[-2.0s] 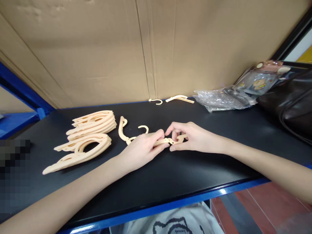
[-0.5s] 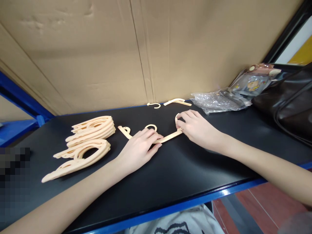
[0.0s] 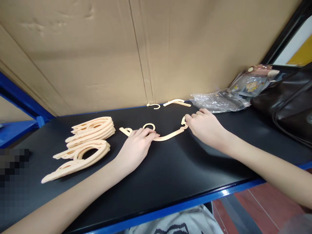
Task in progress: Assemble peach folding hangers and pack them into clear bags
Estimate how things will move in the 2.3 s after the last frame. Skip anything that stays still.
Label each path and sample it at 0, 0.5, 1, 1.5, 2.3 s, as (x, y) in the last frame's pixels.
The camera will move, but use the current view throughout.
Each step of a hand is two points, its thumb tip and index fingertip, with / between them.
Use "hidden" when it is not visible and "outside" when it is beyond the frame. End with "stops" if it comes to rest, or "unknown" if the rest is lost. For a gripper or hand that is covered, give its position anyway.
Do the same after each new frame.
peach folding hanger: (157, 138) (155, 137) (159, 131) (167, 142) (166, 145)
left hand: (151, 138)/(158, 138) (153, 138)/(155, 135) (148, 136)/(145, 127) (147, 136)/(151, 131) (165, 154)/(164, 131)
right hand: (190, 122)/(189, 125) (171, 137)/(172, 130) (180, 132)/(178, 136) (183, 126)/(181, 130) (167, 142)/(164, 138)

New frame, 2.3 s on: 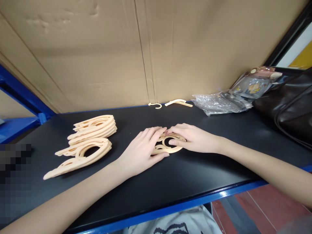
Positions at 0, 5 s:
peach folding hanger: (167, 144) (81, 155)

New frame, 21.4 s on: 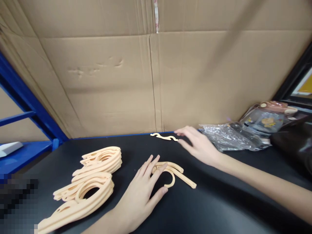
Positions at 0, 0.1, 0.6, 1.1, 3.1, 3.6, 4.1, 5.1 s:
peach hanger hook: (172, 177) (174, 185) (174, 185) (174, 185) (174, 185) (173, 185) (178, 158) (188, 148)
peach curved hanger arm: (171, 164) (171, 164) (171, 164) (171, 164) (171, 164) (171, 164) (171, 164) (171, 173)
peach notched hanger end piece: (164, 137) (161, 134) (164, 164) (175, 186) stops
left hand: (163, 188)/(167, 165) (161, 192)/(164, 167) (166, 211)/(167, 179) (164, 202)/(165, 174) (161, 193)/(165, 184) (161, 188)/(162, 184) (164, 181)/(165, 179) (158, 180)/(158, 179)
right hand: (175, 141)/(171, 135) (168, 141)/(163, 138) (175, 168)/(168, 169) (188, 162)/(179, 159) unknown

